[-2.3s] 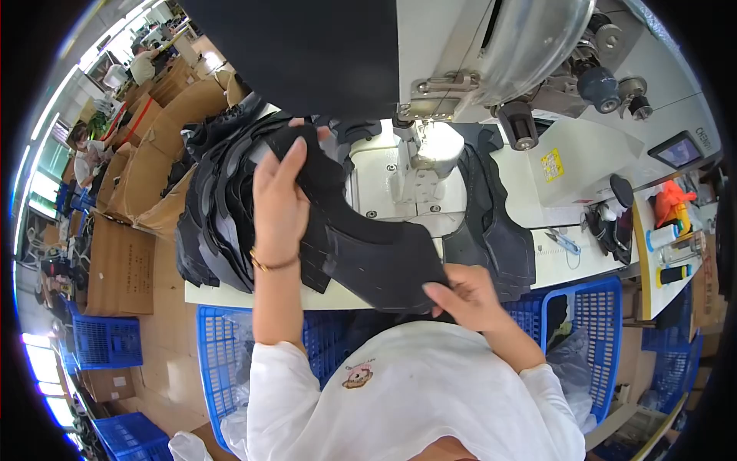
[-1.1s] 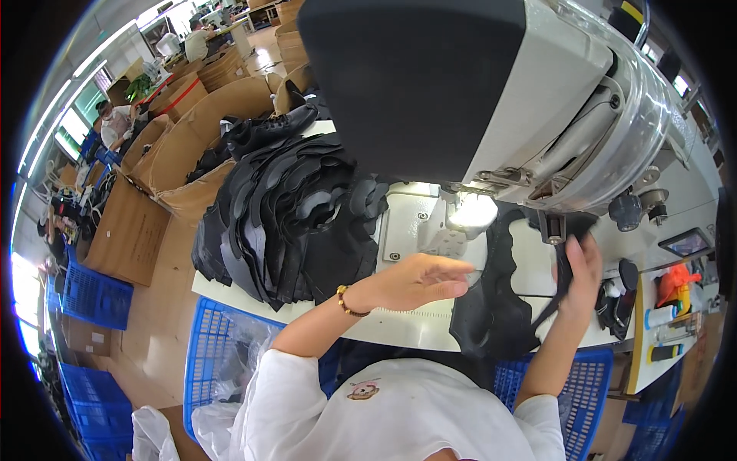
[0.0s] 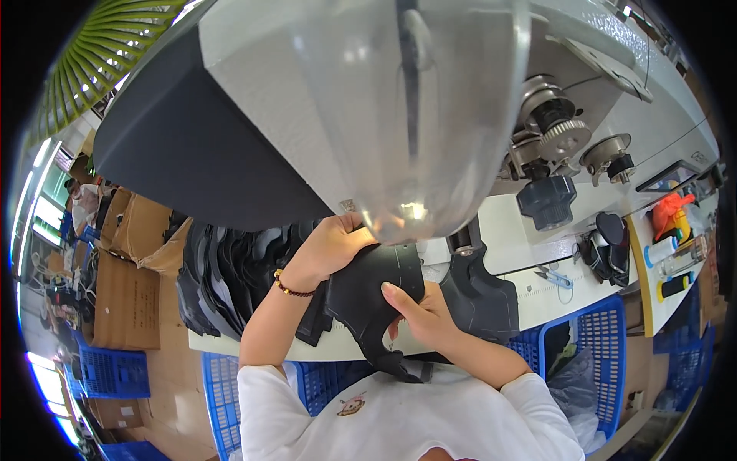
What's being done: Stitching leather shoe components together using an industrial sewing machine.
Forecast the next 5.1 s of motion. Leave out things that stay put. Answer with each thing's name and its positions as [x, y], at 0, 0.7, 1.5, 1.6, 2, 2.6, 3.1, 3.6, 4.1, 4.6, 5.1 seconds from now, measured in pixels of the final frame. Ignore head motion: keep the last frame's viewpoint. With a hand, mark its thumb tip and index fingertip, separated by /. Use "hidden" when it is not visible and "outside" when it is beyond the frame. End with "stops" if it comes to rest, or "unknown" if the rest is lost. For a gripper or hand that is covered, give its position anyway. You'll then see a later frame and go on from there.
black leather shoe upper: [368, 294] [368, 294] [360, 296] [360, 296] [362, 301] [370, 298] [377, 285] [386, 268] [433, 297] [440, 314] [440, 314]
left hand: [383, 233]/[381, 240] [378, 236]/[389, 223] [376, 248]/[377, 225] [374, 244]/[377, 219] [358, 240]/[365, 212] [331, 204]/[328, 182] [362, 234]/[363, 217] [372, 240]/[365, 221] [387, 249]/[386, 244] [380, 242]/[373, 236] [381, 242]/[381, 243]
right hand: [393, 285]/[381, 302] [391, 282]/[380, 299] [383, 292]/[379, 311] [382, 289]/[379, 310] [378, 268]/[385, 298] [375, 244]/[391, 264] [381, 253]/[408, 283] [412, 250]/[417, 237] [426, 242]/[427, 239] [422, 234]/[430, 235] [427, 238]/[428, 234]

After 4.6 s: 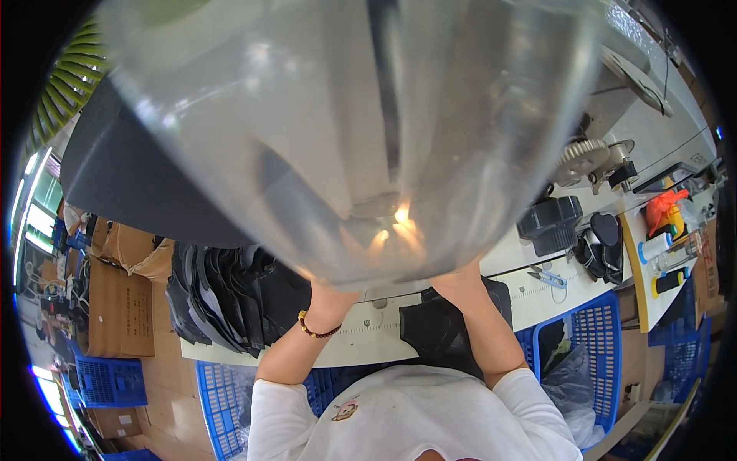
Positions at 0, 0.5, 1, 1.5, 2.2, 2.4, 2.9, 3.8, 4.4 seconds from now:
black leather shoe upper: [432, 320] [431, 320] [429, 321] [431, 324] [432, 322] [437, 320] [436, 318] [434, 320] [417, 306]
left hand: [368, 248]/[361, 242] [369, 247]/[370, 248] [360, 236]/[360, 230] [368, 236]/[366, 231] [364, 230]/[364, 231] [359, 221]/[358, 216] [329, 211]/[330, 208] [323, 195]/[335, 188] [402, 291]/[406, 293]
right hand: [411, 240]/[420, 240] [417, 243]/[418, 239] [416, 244]/[409, 237] [419, 259]/[413, 248] [421, 256]/[413, 236] [420, 247]/[411, 228] [412, 247]/[408, 227] [410, 235]/[412, 226] [439, 243]/[430, 228]

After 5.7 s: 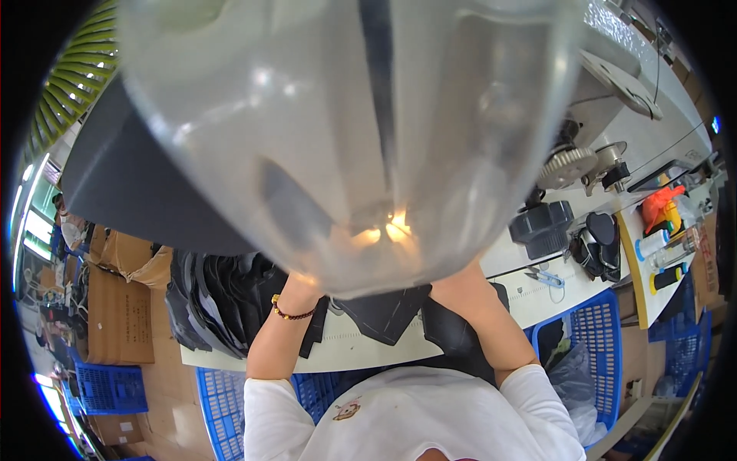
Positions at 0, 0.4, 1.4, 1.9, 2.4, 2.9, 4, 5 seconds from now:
black leather shoe upper: [382, 309] [384, 307] [366, 314] [351, 314] hidden hidden [354, 293] hidden
left hand: [364, 247]/[364, 226] [363, 256]/[368, 238] [362, 250]/[364, 232] [360, 238]/[358, 219] [362, 240]/[354, 202] [342, 211]/[340, 182] [345, 241]/[341, 217] [341, 236]/[333, 218]
right hand: [422, 259]/[404, 243] [422, 264]/[404, 247] [416, 257]/[405, 239] [412, 256]/[401, 236] [408, 257]/[399, 239] [409, 263]/[403, 247] [410, 258]/[419, 231] [401, 257]/[398, 251]

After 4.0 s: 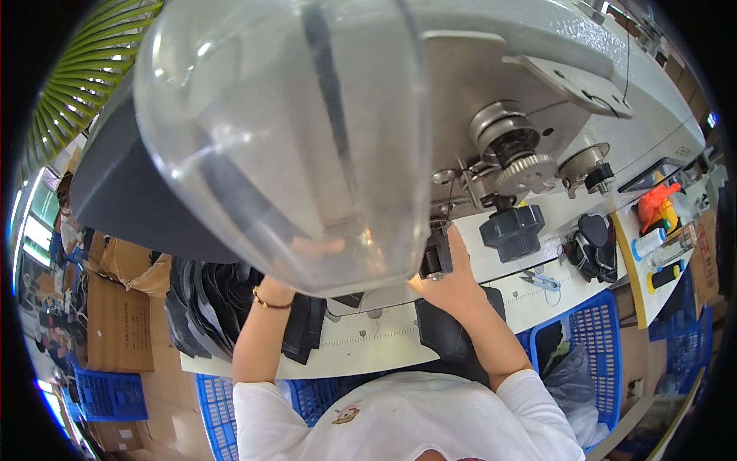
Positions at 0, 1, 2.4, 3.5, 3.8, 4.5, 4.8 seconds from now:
black leather shoe upper: [349, 300] hidden hidden [305, 336] stops
black leather shoe upper: [443, 328] [443, 328] [443, 328] [444, 284] [390, 314] [351, 311] [350, 311]
left hand: [340, 250]/[336, 225] [336, 244]/[329, 227] [286, 203]/[283, 183] [390, 341]/[391, 310] [384, 310]/[396, 277] [356, 252]/[362, 247] [355, 253]/[362, 245]
right hand: [403, 264]/[411, 238] [394, 264]/[391, 258] [406, 274]/[405, 268] [481, 186]/[483, 178] [425, 328]/[439, 261] [382, 294]/[370, 285] [382, 295]/[370, 286]

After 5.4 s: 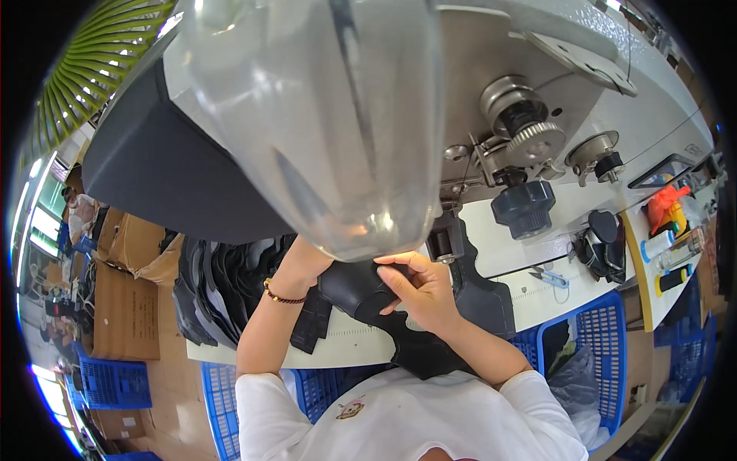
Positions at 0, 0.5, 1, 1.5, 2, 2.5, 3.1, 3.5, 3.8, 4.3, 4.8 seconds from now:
black leather shoe upper: [357, 290] [355, 301] [368, 310] [374, 315] [379, 318] [403, 289] [446, 318] stops
left hand: [358, 235]/[365, 225] [356, 264]/[357, 242] [330, 258]/[343, 240] [336, 249]/[348, 232] [344, 264]/[347, 244] [358, 253]/[370, 252] [377, 257]/[383, 256] [374, 247]/[383, 251] [366, 237]/[373, 248] [358, 246]/[362, 258] [358, 241]/[361, 249]
right hand: [386, 278]/[378, 266] [384, 296]/[375, 284] [381, 275]/[373, 262] [384, 267]/[377, 248] [388, 274]/[384, 254] [404, 267]/[403, 251] [420, 254]/[417, 240] [420, 253]/[423, 247] [415, 250]/[417, 247] [413, 258]/[417, 251] [417, 252]/[413, 244]

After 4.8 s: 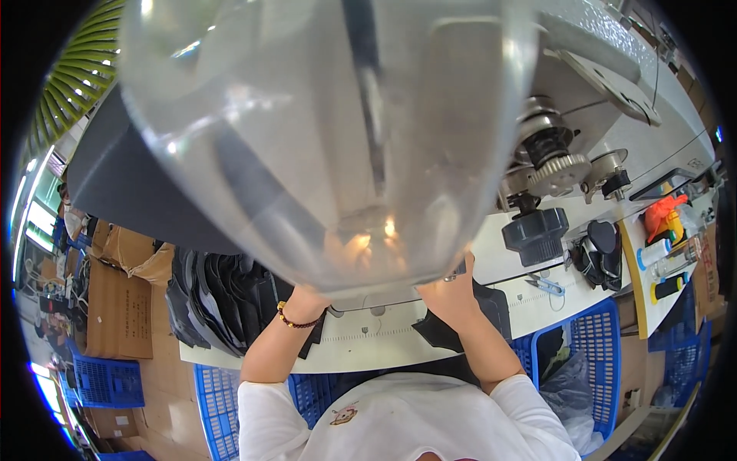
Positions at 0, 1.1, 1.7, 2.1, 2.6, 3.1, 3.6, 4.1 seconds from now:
black leather shoe upper: [436, 328] [440, 317] [439, 316] [428, 308] [383, 304] [383, 308] [380, 316] [382, 309]
left hand: [354, 247]/[356, 255] [346, 223]/[342, 222] [343, 215]/[347, 219] [416, 308]/[418, 304] [370, 253]/[373, 250] [365, 248]/[370, 232] [365, 249]/[366, 230] [372, 268]/[378, 252]
right hand: [414, 260]/[410, 252] [402, 248]/[403, 224] [417, 257]/[404, 234] [415, 251]/[407, 228] [426, 277]/[413, 259] [428, 276]/[408, 252] [419, 283]/[405, 253] [420, 276]/[412, 263]

